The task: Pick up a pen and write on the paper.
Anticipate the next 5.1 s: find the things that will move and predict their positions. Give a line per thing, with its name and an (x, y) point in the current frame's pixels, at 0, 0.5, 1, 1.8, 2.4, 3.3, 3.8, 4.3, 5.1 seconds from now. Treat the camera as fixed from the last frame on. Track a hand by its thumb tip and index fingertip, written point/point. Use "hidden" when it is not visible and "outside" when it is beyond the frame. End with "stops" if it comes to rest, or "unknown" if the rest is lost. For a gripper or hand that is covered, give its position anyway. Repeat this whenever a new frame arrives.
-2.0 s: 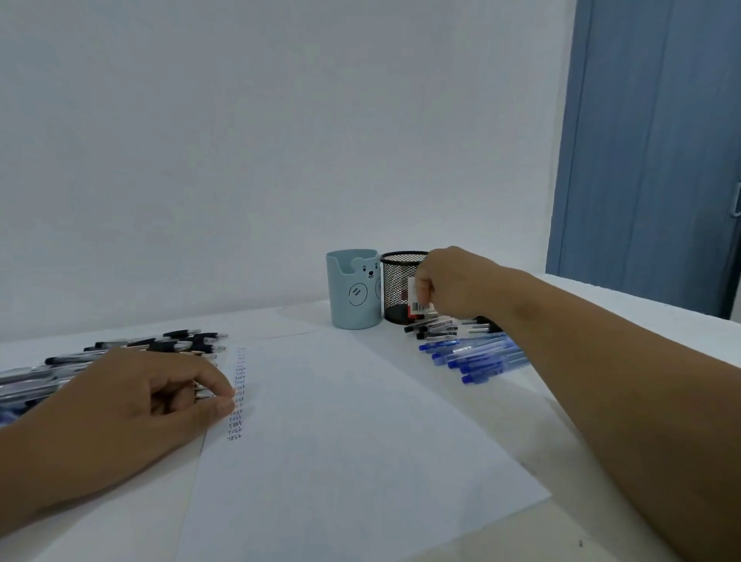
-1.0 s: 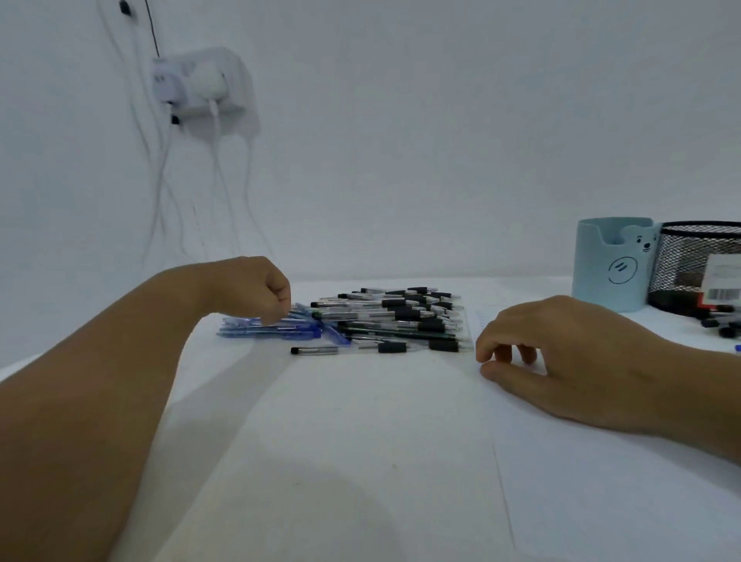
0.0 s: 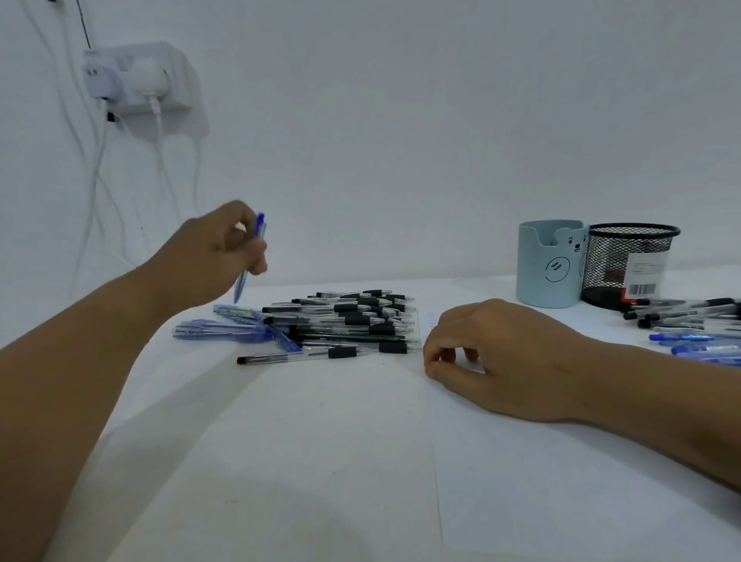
blue retractable pen: (249, 258) (346, 285) (390, 298) (498, 316) (497, 320) (502, 320) (503, 317) (501, 316) (522, 246)
left hand: (261, 244)/(259, 245) (305, 236)/(311, 266) (340, 238)/(354, 275) (431, 382)/(430, 369) (436, 383)/(432, 378) (434, 382)/(433, 377) (433, 382)/(433, 377) (433, 383)/(432, 377) (434, 372)/(420, 381)
right hand: (426, 363)/(431, 369) (447, 344)/(435, 343) (417, 348)/(430, 350) (420, 334)/(462, 360) (438, 364)/(482, 368) (443, 365)/(490, 361) (447, 361)/(492, 355) (450, 359)/(493, 352) (517, 224)/(499, 265)

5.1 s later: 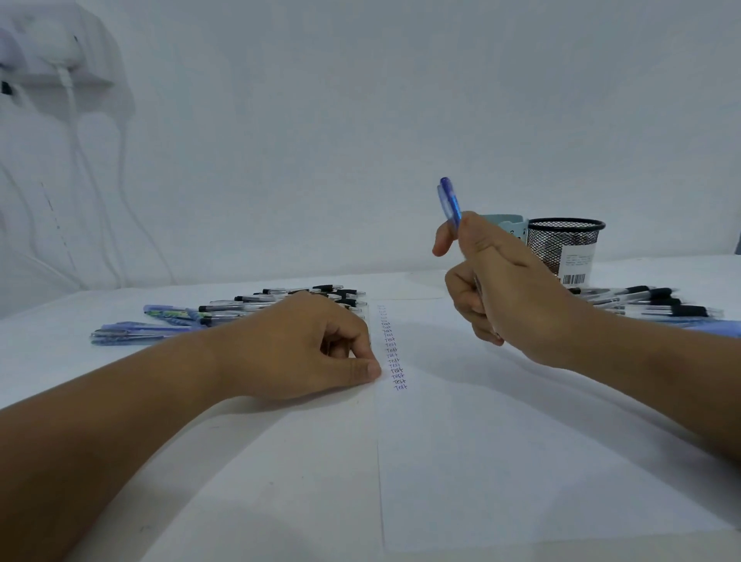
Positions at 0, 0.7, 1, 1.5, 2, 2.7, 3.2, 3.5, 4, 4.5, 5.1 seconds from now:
blue retractable pen: (460, 235) (489, 265) (651, 300) (658, 311) (666, 322) stops
clear pen with black grip: hidden hidden hidden hidden (243, 355) (348, 259) (393, 271) (415, 270) (470, 286) (449, 305) (444, 308)
left hand: (380, 367)/(366, 377) (406, 350)/(399, 363) (423, 363)/(410, 360) (371, 337)/(373, 340) (301, 353)/(299, 348) (298, 231)/(299, 225) (353, 297)/(338, 302) (376, 301)/(357, 306) (374, 373)/(376, 366) stops
right hand: (458, 215)/(442, 256) (485, 276)/(474, 272) (627, 313)/(607, 302) (500, 295)/(484, 304) (391, 352)/(388, 361) (393, 284)/(379, 297) (452, 239)/(415, 250) (443, 222)/(392, 272) (399, 305)/(410, 336) (389, 357)/(429, 356) (384, 363)/(427, 359)

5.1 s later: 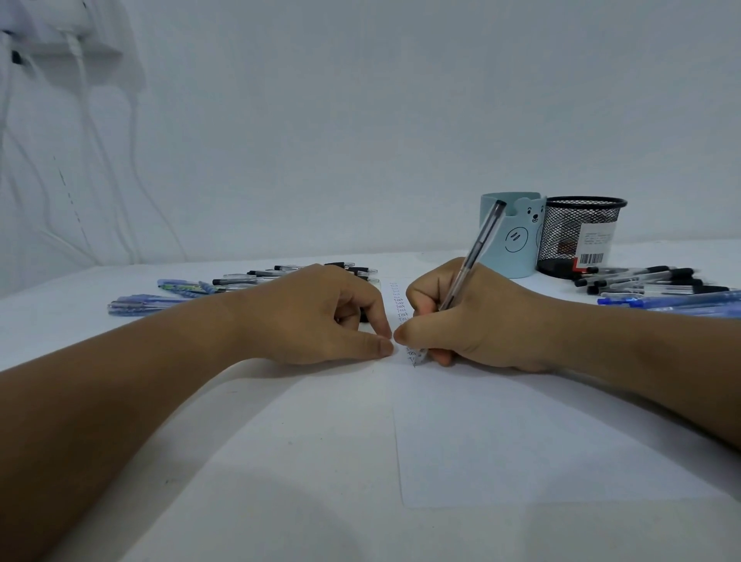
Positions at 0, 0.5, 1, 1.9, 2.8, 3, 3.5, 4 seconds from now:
clear pen with black grip: (462, 279) (461, 280) (465, 277) (470, 273) (439, 261) (446, 258) (641, 264) (644, 270)
left hand: (395, 345)/(387, 343) (395, 345)/(387, 344) (395, 345)/(387, 345) (393, 345)/(387, 342) (394, 343)/(384, 341) (399, 320)/(388, 327) (451, 315)/(433, 319) (429, 327)/(416, 324)
right hand: (399, 334)/(443, 330) (404, 333)/(450, 326) (410, 331)/(451, 323) (398, 316)/(450, 319) (432, 256)/(425, 262) (438, 261)/(433, 259) (635, 257)/(606, 261) (633, 239)/(595, 251)

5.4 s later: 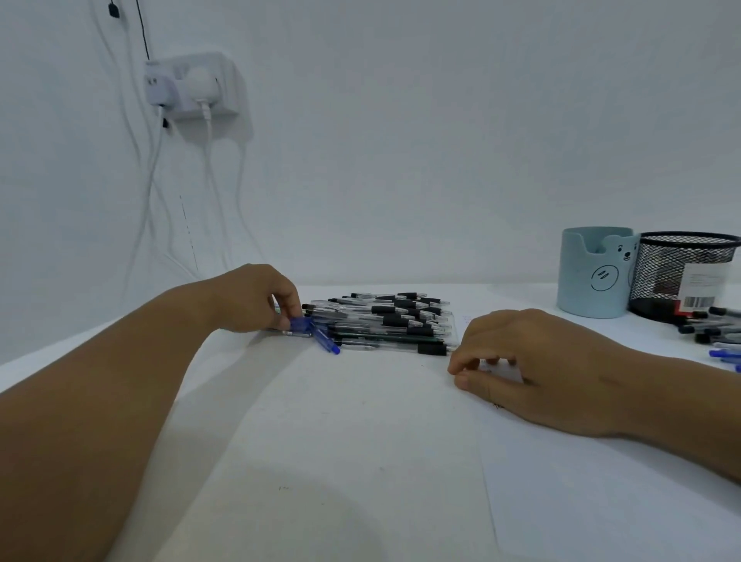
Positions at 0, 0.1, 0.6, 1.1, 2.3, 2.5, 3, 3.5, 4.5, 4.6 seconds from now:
blue retractable pen: (286, 324) (285, 319) (349, 228) (392, 281) (562, 325) (558, 327) (559, 329) (563, 328) (576, 321) (604, 304)
left hand: (287, 326)/(297, 323) (284, 319)/(293, 318) (357, 222)/(364, 220) (350, 231)/(361, 265) (495, 389)/(498, 374) (494, 388)/(497, 378) (488, 387)/(497, 378) (483, 385)/(495, 377) (487, 389)/(494, 378) (482, 383)/(489, 379)
right hand: (456, 372)/(450, 378) (457, 373)/(451, 379) (454, 370)/(450, 374) (468, 352)/(471, 356) (485, 372)/(537, 381) (489, 375)/(537, 383) (487, 372)/(543, 378) (491, 370)/(549, 374) (497, 359)/(551, 367) (502, 341)/(559, 358)

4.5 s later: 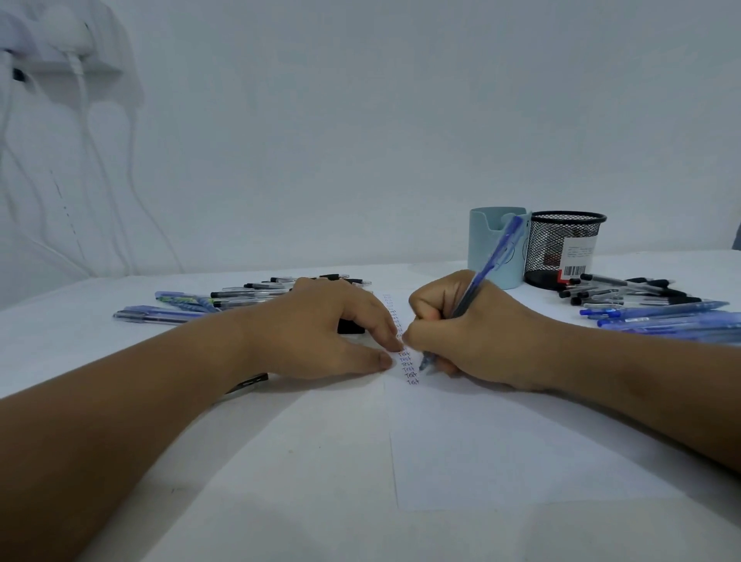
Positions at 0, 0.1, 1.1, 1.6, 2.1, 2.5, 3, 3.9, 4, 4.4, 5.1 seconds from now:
blue retractable pen: (474, 290) (495, 272) (492, 249) (671, 312) hidden hidden hidden hidden hidden hidden hidden
clear pen with black grip: (256, 381) (256, 381) (256, 381) (256, 381) (256, 381) (280, 373) (369, 306) (413, 244) (452, 239) (459, 287) (449, 297)
left hand: (398, 360)/(406, 349) (394, 355)/(402, 351) (408, 338)/(394, 346) unknown
right hand: (409, 331)/(452, 333) (412, 314)/(458, 324) (492, 248)/(480, 248) (671, 316)/(644, 308) (430, 328)/(422, 324) (397, 347)/(386, 347) (402, 301)/(409, 287) (431, 289)/(432, 286) (423, 291)/(442, 289) (383, 331)/(430, 340) (393, 351)/(433, 354)

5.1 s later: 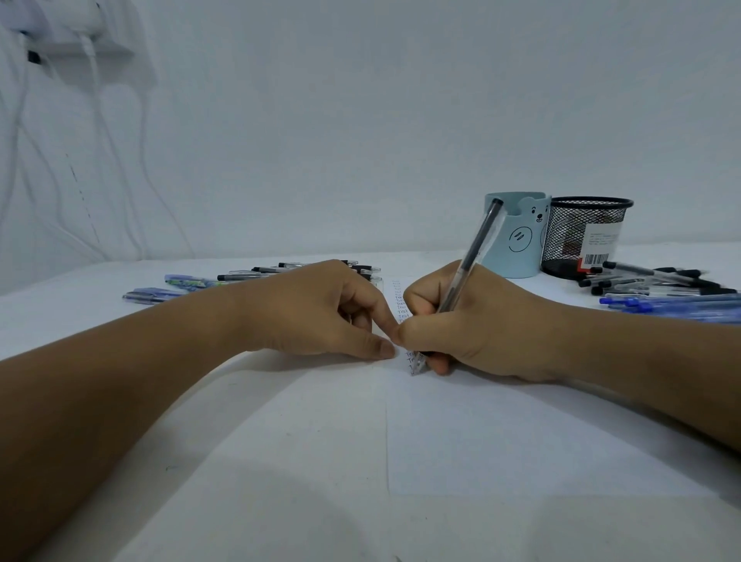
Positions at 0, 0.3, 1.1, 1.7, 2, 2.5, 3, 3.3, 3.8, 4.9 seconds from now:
clear pen with black grip: (460, 282) (461, 282) (462, 280) (465, 280) (504, 247) (497, 263) (485, 264) (546, 226) (645, 275) hidden
left hand: (399, 350)/(407, 345) (399, 351)/(405, 347) (398, 351)/(404, 345) (396, 349)/(402, 346) (394, 350)/(404, 345) (389, 347)/(386, 351) (390, 344)/(382, 352) (411, 317)/(414, 321) (399, 333)/(408, 325) (214, 307)/(217, 292)
right hand: (399, 335)/(441, 339) (399, 334)/(437, 337) (408, 333)/(448, 331) (407, 325)/(453, 320) (419, 273)/(455, 284) (473, 229)/(462, 252) (465, 227)/(442, 262) (523, 213)/(513, 218) (639, 262)/(615, 258) (351, 360)/(335, 365)

